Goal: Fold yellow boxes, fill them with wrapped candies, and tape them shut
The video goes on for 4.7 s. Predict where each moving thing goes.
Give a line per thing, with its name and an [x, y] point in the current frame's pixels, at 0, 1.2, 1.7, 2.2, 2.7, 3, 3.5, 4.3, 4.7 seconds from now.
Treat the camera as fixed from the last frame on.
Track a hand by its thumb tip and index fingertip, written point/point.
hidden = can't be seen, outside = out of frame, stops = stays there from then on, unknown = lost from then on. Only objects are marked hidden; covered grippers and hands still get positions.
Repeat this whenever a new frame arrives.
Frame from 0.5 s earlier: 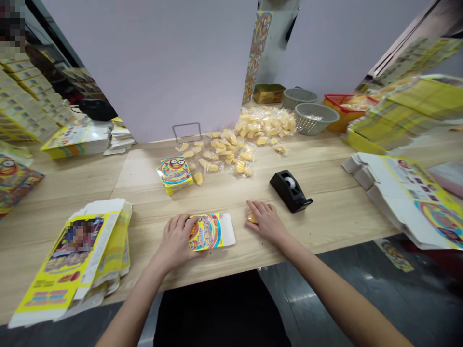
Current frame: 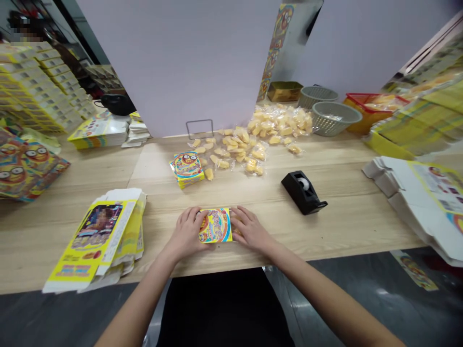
yellow printed candy box: [212, 226] [214, 234] [219, 233] [216, 231] [214, 228] [213, 229] [228, 222] stops
wrapped yellow candy: [209, 173] [209, 173] [234, 183] [254, 223] [239, 235] [235, 237] hidden hidden hidden
wrapped yellow candy: hidden [221, 165] [277, 185] [249, 206] [239, 223] [235, 225] hidden hidden hidden
left hand: [212, 246]/[209, 213] [213, 241]/[208, 215] [246, 208]/[240, 190] [219, 257]/[227, 217] [218, 252]/[225, 214] [218, 251]/[224, 213] [225, 230]/[225, 199] [212, 222]/[207, 208] [213, 225]/[208, 212]
right hand: [233, 236]/[228, 221] [219, 166]/[220, 160] [282, 183]/[278, 177] [251, 229]/[248, 205] [237, 237]/[234, 217] [245, 227]/[238, 225] [232, 223]/[225, 224] [247, 224]/[225, 220] [230, 223]/[219, 207]

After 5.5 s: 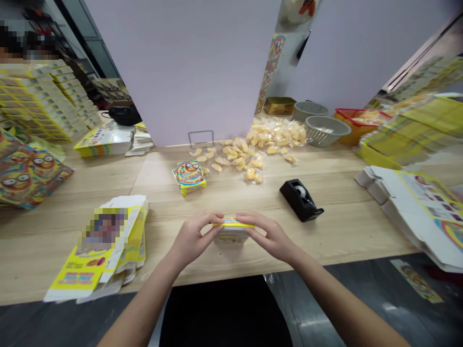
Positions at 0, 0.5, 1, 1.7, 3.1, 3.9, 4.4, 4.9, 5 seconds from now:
yellow printed candy box: [231, 229] [232, 233] [231, 231] [226, 229] [238, 225] [232, 224] [237, 222] stops
left hand: [219, 227]/[222, 226] [219, 242]/[226, 235] [217, 233]/[225, 229] [216, 237]/[225, 231] [230, 232]/[238, 222] [225, 227]/[235, 218] [224, 232]/[228, 229] [222, 234]/[235, 222] [222, 234]/[229, 222]
right hand: [246, 230]/[234, 220] [251, 240]/[238, 230] [250, 235]/[239, 223] [240, 233]/[232, 227] unknown

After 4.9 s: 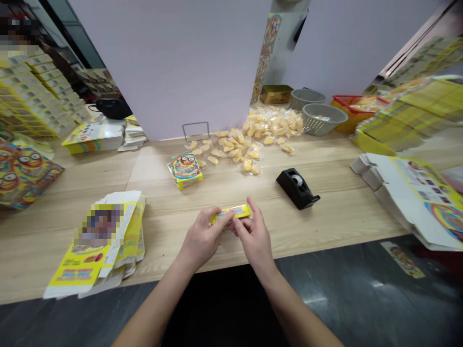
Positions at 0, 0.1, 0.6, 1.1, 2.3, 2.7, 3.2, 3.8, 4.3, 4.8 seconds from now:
yellow printed candy box: [231, 214] [233, 215] [213, 188] [188, 163] stops
yellow printed candy box: [94, 242] [94, 242] [78, 245] [98, 226] [214, 252] [228, 237] [228, 261] [223, 261] [225, 263] [223, 268]
left hand: [219, 225]/[231, 213] [219, 225]/[226, 214] [149, 217]/[135, 204] [122, 236]/[124, 209] [205, 302]/[226, 221] [224, 237]/[224, 222] [217, 232]/[214, 225] [226, 237]/[215, 220] [226, 233]/[211, 218] [224, 233]/[226, 211]
right hand: [235, 218]/[247, 199] [236, 222]/[249, 202] [221, 175]/[224, 173] [199, 174]/[202, 174] [224, 256]/[227, 248] [241, 218]/[242, 200] [246, 226]/[244, 229] [249, 225]/[239, 208] [248, 217]/[228, 218] [242, 232]/[226, 222]

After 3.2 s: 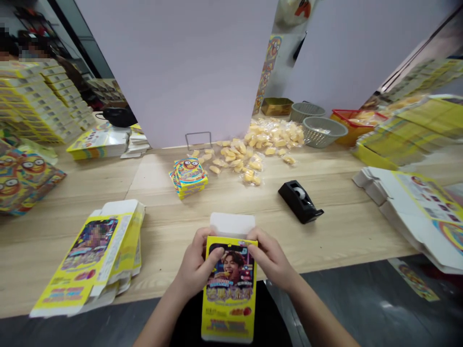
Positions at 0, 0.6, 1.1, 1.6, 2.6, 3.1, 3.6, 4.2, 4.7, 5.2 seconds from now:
yellow printed candy box: [230, 282] [225, 282] [227, 285] [226, 291] [239, 226] [239, 229] [244, 226] [239, 230] [226, 236] [214, 253]
left hand: [219, 248]/[215, 240] [228, 254]/[217, 234] [228, 249]/[213, 232] [226, 250]/[228, 225] [223, 227]/[229, 219] [225, 229]/[230, 222] [231, 236]/[235, 232] [227, 237]/[237, 220] [210, 233]/[215, 219] [205, 274]/[211, 239]
right hand: [249, 243]/[247, 245] [252, 241]/[242, 222] [251, 233]/[230, 233] [245, 250]/[228, 238] [318, 204]/[320, 205] [322, 215]/[321, 219] [250, 225]/[255, 202] [242, 229]/[255, 204] [220, 264]/[213, 250] [239, 154]/[246, 147]

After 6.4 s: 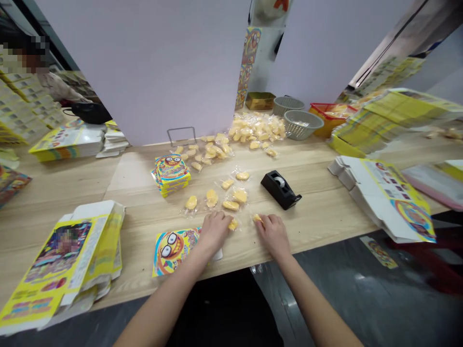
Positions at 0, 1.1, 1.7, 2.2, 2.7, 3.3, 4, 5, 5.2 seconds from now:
yellow printed candy box: [182, 249] [187, 249] [186, 248] [183, 248] [183, 248] [182, 249] [185, 249] [216, 239] [213, 238]
wrapped yellow candy: [232, 225] [215, 249] [211, 250] hidden hidden hidden hidden hidden hidden
wrapped yellow candy: [257, 219] [214, 236] [211, 234] hidden hidden hidden hidden hidden hidden
wrapped yellow candy: [239, 198] [239, 198] [239, 198] [236, 201] [229, 218] hidden hidden hidden hidden
left hand: [229, 226]/[232, 220] [198, 268]/[198, 228] [197, 267]/[199, 229] [212, 248]/[207, 224] [239, 270]/[234, 240] [202, 264]/[193, 229] [194, 251]/[194, 222] [201, 237]/[196, 223] [202, 238]/[196, 224]
right hand: [260, 219]/[260, 217] [216, 255]/[211, 236] [215, 248]/[209, 239] [240, 213]/[235, 202] [232, 221]/[234, 206] [209, 252]/[201, 238] [196, 243]/[192, 244] [237, 231]/[217, 225] [227, 251]/[216, 238]

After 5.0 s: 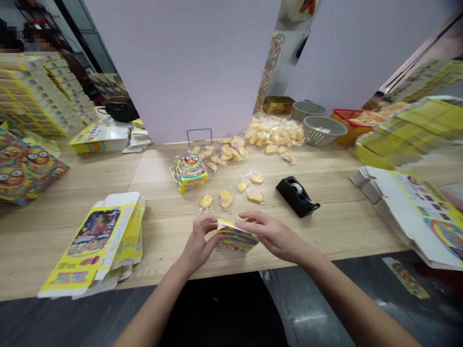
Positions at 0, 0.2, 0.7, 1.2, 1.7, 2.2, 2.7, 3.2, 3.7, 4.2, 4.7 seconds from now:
yellow printed candy box: [236, 236] [233, 235] [232, 232] [235, 232] [250, 224] [249, 223] [246, 220] [244, 219] [230, 225] [187, 167] [184, 165]
yellow printed candy box: [90, 243] [90, 243] [90, 243] [90, 243] [90, 243] [90, 243] [90, 243] [90, 243] [90, 243] [81, 249] [198, 226]
left hand: [219, 234]/[214, 220] [219, 234]/[215, 221] [219, 236]/[216, 218] [223, 238]/[231, 231] [236, 228]/[243, 220] [235, 227]/[244, 220] [235, 226]/[238, 221] [235, 231]/[243, 221] [226, 237]/[221, 216] [116, 242]/[120, 221] [218, 255]/[212, 228]
right hand: [255, 231]/[236, 223] [246, 249]/[234, 235] [244, 228]/[229, 219] [257, 239]/[248, 229] [323, 197]/[318, 199] [322, 204]/[321, 207] [265, 227]/[266, 210] [250, 223]/[258, 202] [237, 229]/[227, 210] [200, 164]/[197, 167] [232, 224]/[225, 220]

